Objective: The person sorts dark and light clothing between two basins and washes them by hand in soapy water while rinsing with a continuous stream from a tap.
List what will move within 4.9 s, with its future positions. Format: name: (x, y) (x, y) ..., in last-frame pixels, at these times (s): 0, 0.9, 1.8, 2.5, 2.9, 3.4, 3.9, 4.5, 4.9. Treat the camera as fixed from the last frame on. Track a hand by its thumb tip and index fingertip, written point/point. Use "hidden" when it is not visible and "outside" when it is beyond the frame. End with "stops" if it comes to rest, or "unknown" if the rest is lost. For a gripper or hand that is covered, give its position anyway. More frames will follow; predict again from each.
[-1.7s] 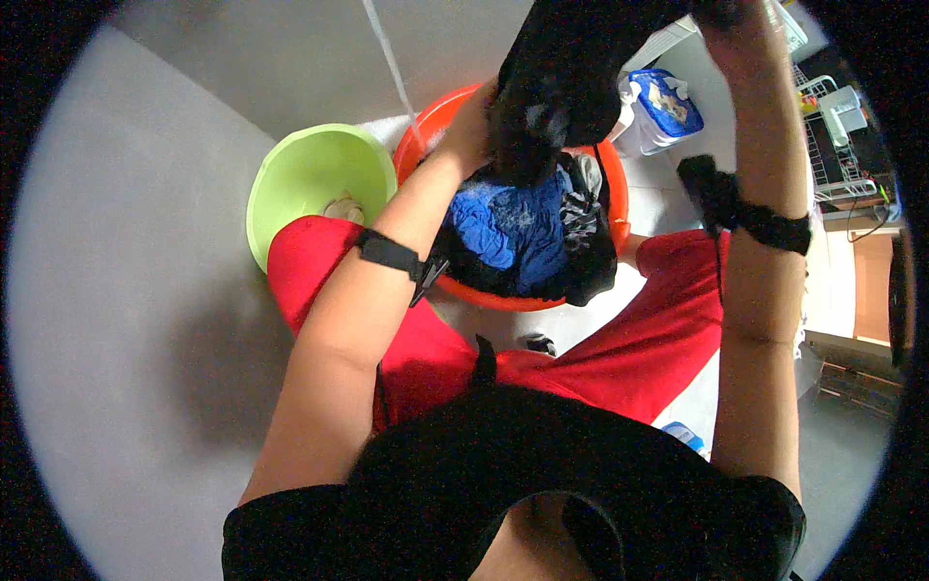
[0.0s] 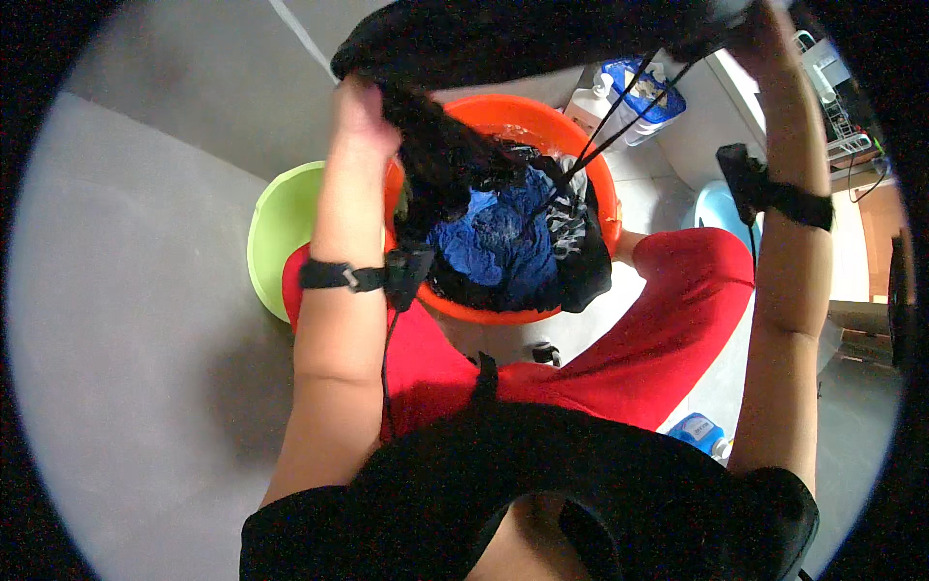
black drawstring garment: (508, 41) (490, 179) (500, 190) (500, 187) (491, 200) (504, 194) (500, 194) (506, 194) (510, 203)
left hand: (400, 67)/(414, 57) (478, 164)/(461, 152) (479, 183)/(475, 160) (503, 254)/(496, 237) (544, 277)/(537, 238) (554, 280)/(550, 244) stops
right hand: outside (502, 170)/(500, 152) (490, 174)/(496, 172) (509, 124)/(509, 122) (503, 193)/(496, 176) (492, 151)/(496, 138) (487, 146)/(485, 148) (501, 144)/(493, 139) (486, 155)/(491, 154)

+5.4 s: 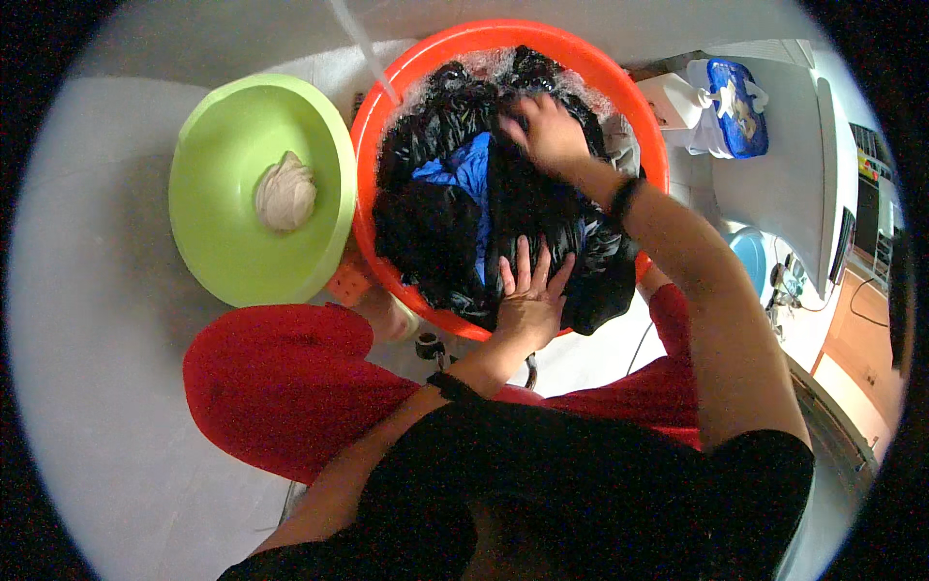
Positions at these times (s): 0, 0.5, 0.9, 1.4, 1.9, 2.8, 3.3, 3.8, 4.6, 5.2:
black drawstring garment: (528, 189) (531, 189) (529, 188) (537, 171) (544, 171) (523, 168) (585, 192) (732, 206) (507, 110) (512, 108)
left hand: (565, 299)/(571, 258) (564, 302)/(569, 257) (559, 297)/(567, 254) (562, 297)/(568, 253) (564, 297)/(569, 254) (519, 298)/(517, 250) (672, 98)/(645, 31) (643, 160)/(637, 79) (503, 136)/(497, 95) (514, 121)/(492, 94)
right hand: (511, 128)/(525, 116) (526, 87)/(539, 87) (547, 158)/(526, 128) (554, 111)/(550, 98) (544, 95)/(545, 90) (572, 253)/(519, 217) (626, 163)/(667, 52) unknown

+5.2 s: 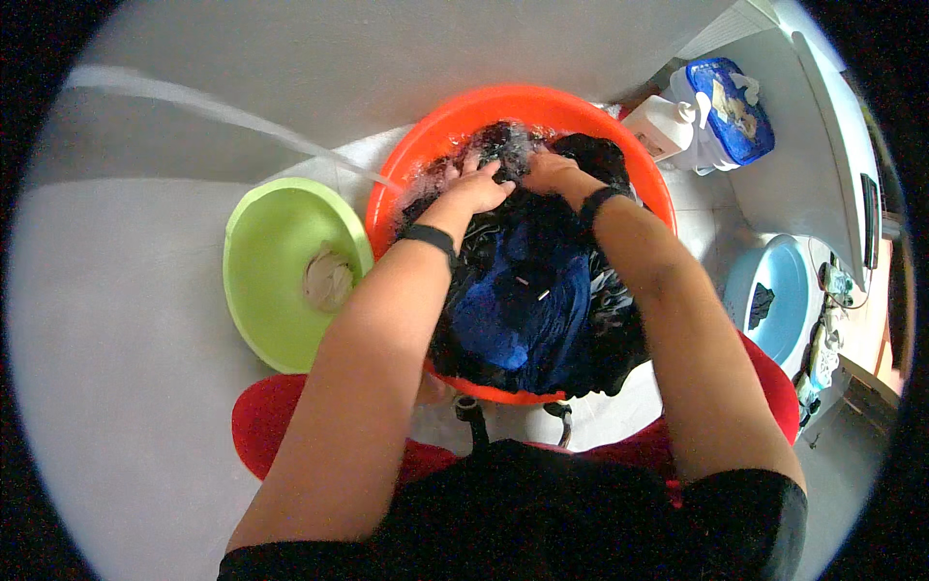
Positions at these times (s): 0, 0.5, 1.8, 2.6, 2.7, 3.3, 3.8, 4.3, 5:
black drawstring garment: (511, 171) (555, 82) (534, 150) (533, 170) (538, 170) (635, 14) (553, 158) (529, 187) (508, 221)
left hand: (511, 185)/(490, 162) (461, 209)/(433, 124) (474, 319)/(459, 252) (466, 262)/(442, 185) (473, 258)/(449, 177) (580, 160)/(480, 62) (560, 205)/(539, 154) (490, 228)/(557, 201) (456, 269)/(515, 256)

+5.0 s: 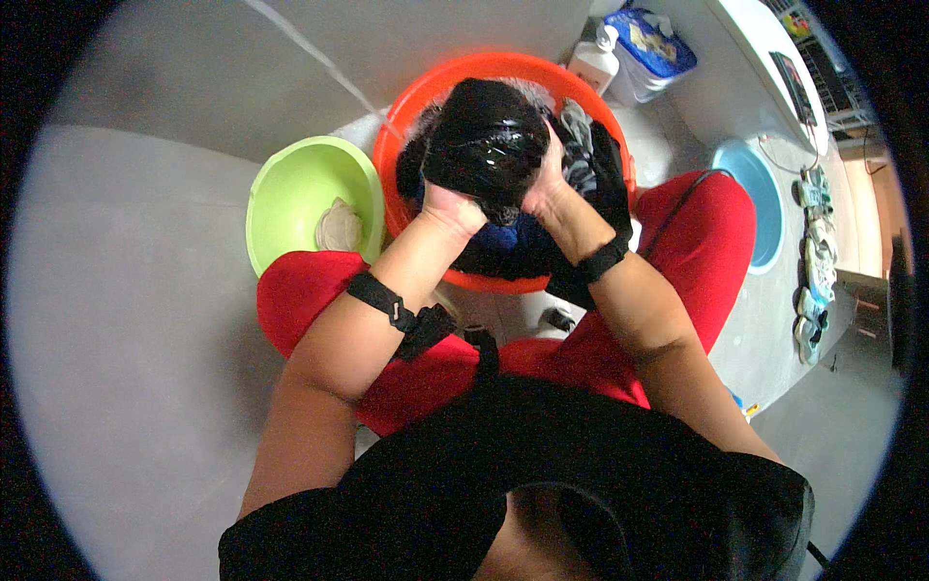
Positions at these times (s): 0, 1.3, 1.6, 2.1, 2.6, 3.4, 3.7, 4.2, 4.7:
black drawstring garment: (488, 145) (317, 217) stops
bright blue garment: (498, 237) (449, 181) (461, 146) (479, 68) (488, 116) (451, 111) (493, 120) (488, 114) (485, 104)
left hand: (445, 124)/(483, 111) (370, 147)/(335, 124) (384, 132)/(346, 109) (422, 132)/(385, 107) (454, 147)/(424, 120) (436, 88)/(468, 96) (487, 111)/(490, 106) (488, 138)/(458, 129) (463, 120)/(463, 134)
right hand: (532, 111)/(487, 110) (475, 202)/(476, 173) (512, 80)/(514, 68) outside (488, 143)/(493, 124) (457, 134)/(461, 83) (496, 110)/(498, 107) (488, 146)/(482, 133) (493, 88)/(494, 95)

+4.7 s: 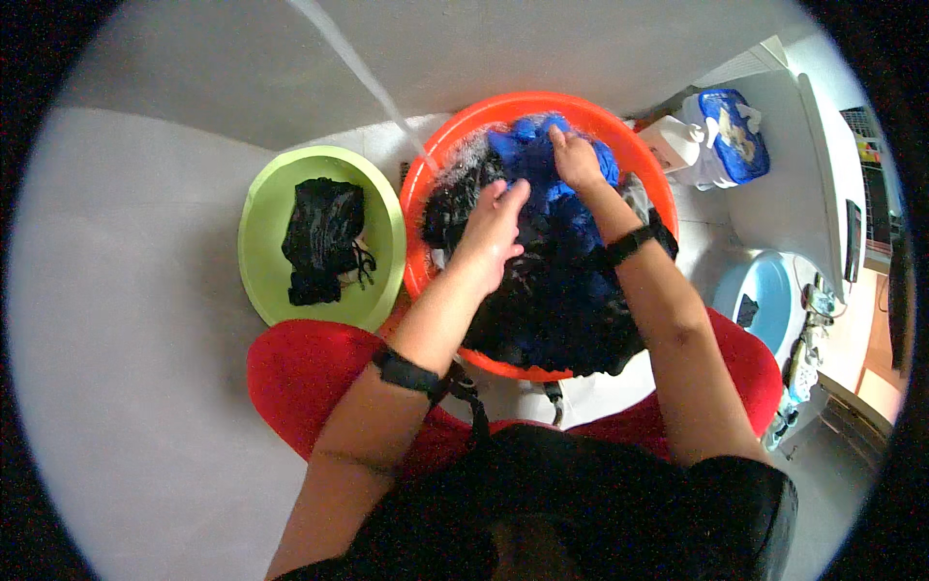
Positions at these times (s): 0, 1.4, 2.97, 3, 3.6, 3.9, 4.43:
bright blue garment: (544, 157) (483, 125) (667, 95) (647, 91) (534, 140) (535, 133) (539, 205)
left hand: (523, 188)/(512, 189) (376, 85)/(424, 77) (572, 260)/(552, 232) (565, 257)/(544, 229) (540, 243)/(523, 223) (531, 195)/(523, 200) (531, 191)/(553, 186)

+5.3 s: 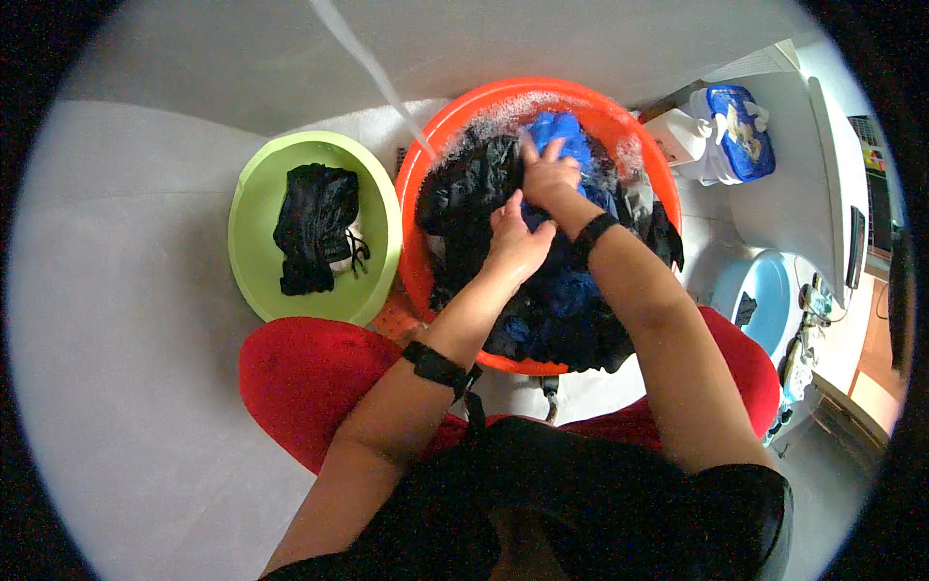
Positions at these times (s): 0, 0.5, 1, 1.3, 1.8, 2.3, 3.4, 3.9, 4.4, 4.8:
bright blue garment: (557, 148) (550, 197) (544, 228) (574, 217) (538, 148) (554, 148) (570, 181) (580, 190) (578, 191) (601, 184)
left hand: (554, 225)/(515, 195) (498, 149)/(497, 155) (530, 165)/(553, 171) (562, 171)/(565, 173) (551, 223)/(525, 198) (553, 240)/(533, 209) unknown
right hand: (528, 185)/(540, 136) (557, 175)/(547, 134) (527, 233)/(555, 198) (569, 149)/(576, 135) (538, 180)/(547, 147) (604, 175)/(598, 159) (549, 266)/(546, 242) (561, 269)/(557, 249) (546, 271)/(543, 257) (644, 152)/(646, 145)

